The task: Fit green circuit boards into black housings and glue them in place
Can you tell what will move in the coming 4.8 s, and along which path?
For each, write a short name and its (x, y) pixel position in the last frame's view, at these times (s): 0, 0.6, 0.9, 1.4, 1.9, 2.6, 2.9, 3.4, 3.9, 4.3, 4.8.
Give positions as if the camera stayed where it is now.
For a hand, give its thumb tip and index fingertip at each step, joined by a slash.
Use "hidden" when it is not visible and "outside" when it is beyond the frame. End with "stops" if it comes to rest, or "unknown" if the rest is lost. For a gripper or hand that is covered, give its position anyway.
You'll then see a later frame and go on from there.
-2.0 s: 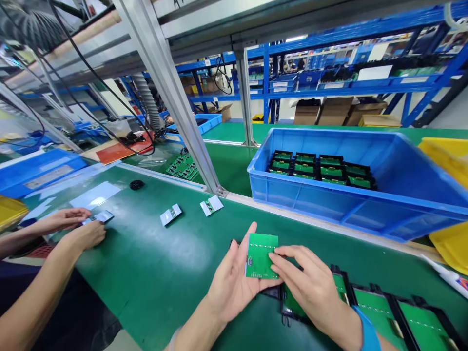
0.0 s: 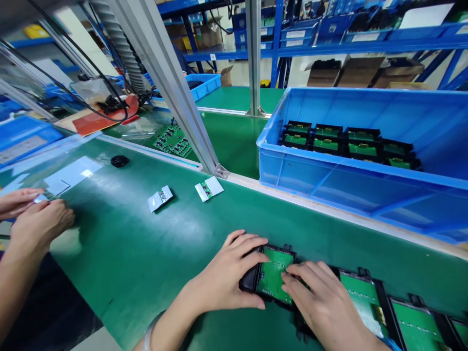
green circuit board: (209, 189) (209, 189) (209, 189) (209, 189) (209, 189) (209, 189) (209, 189) (207, 188) (209, 197) (246, 242) (255, 237)
left hand: (270, 312)/(270, 263) (266, 309)/(276, 271) (265, 308)/(275, 272) (272, 317)/(276, 269) (270, 305)/(273, 272) (271, 310)/(274, 274) (255, 284)/(262, 246) (218, 194)/(216, 183) (207, 192)/(216, 184) (218, 220)/(254, 207) (201, 315)/(239, 206)
right hand: (291, 281)/(284, 282) (288, 275)/(281, 282) (293, 279)/(283, 281) (276, 311)/(282, 283) (284, 296)/(280, 281) (279, 304)/(285, 290) (289, 310)/(282, 285) (294, 305)/(279, 285) (278, 289)/(260, 282) (266, 255)/(254, 240) (274, 257)/(267, 248)

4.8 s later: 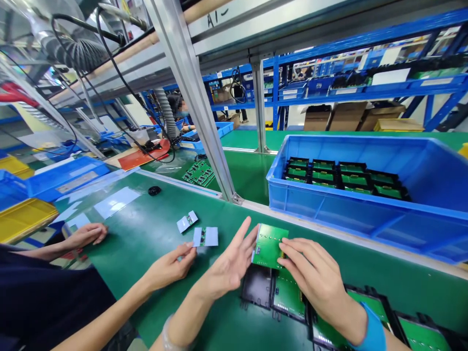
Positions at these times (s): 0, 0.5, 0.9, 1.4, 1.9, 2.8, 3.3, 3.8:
green circuit board: (270, 247) (284, 243) (310, 257) (340, 320) (351, 348) (319, 319) (285, 299) (268, 273)
left hand: (243, 277)/(257, 221) (264, 274)/(266, 235) (297, 299)/(315, 293) outside unknown
right hand: (285, 260)/(278, 250) (289, 251)/(284, 242) (313, 280)/(301, 266) outside/(324, 326) outside/(326, 346) unknown

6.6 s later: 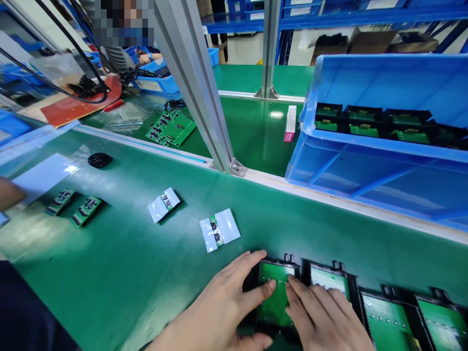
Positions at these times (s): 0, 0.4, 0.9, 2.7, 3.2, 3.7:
green circuit board: (276, 293) (275, 292) (280, 303) (293, 281) stops
left hand: (262, 340)/(274, 285) (269, 339)/(277, 286) outside/(284, 291) outside/(396, 284) (248, 260)/(247, 224) outside

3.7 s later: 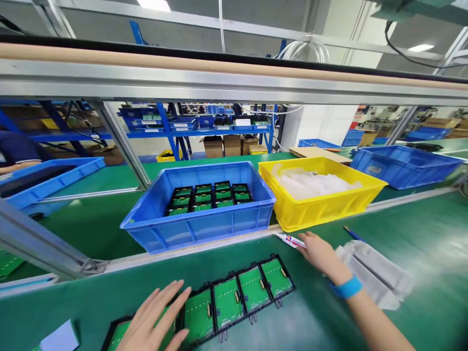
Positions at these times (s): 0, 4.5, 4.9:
white glue tube: (293, 241) hidden (288, 321)

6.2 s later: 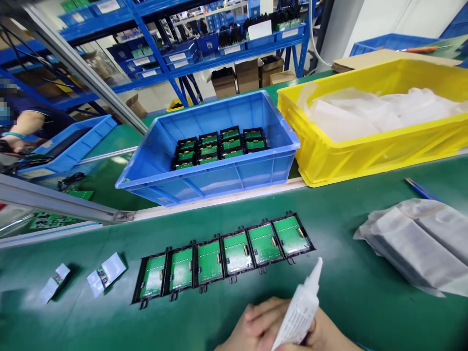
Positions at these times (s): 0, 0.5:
white glue tube: (298, 314) (308, 312)
left hand: (296, 335)/(301, 317) outside/(296, 314)
right hand: outside (283, 346)/(273, 344)

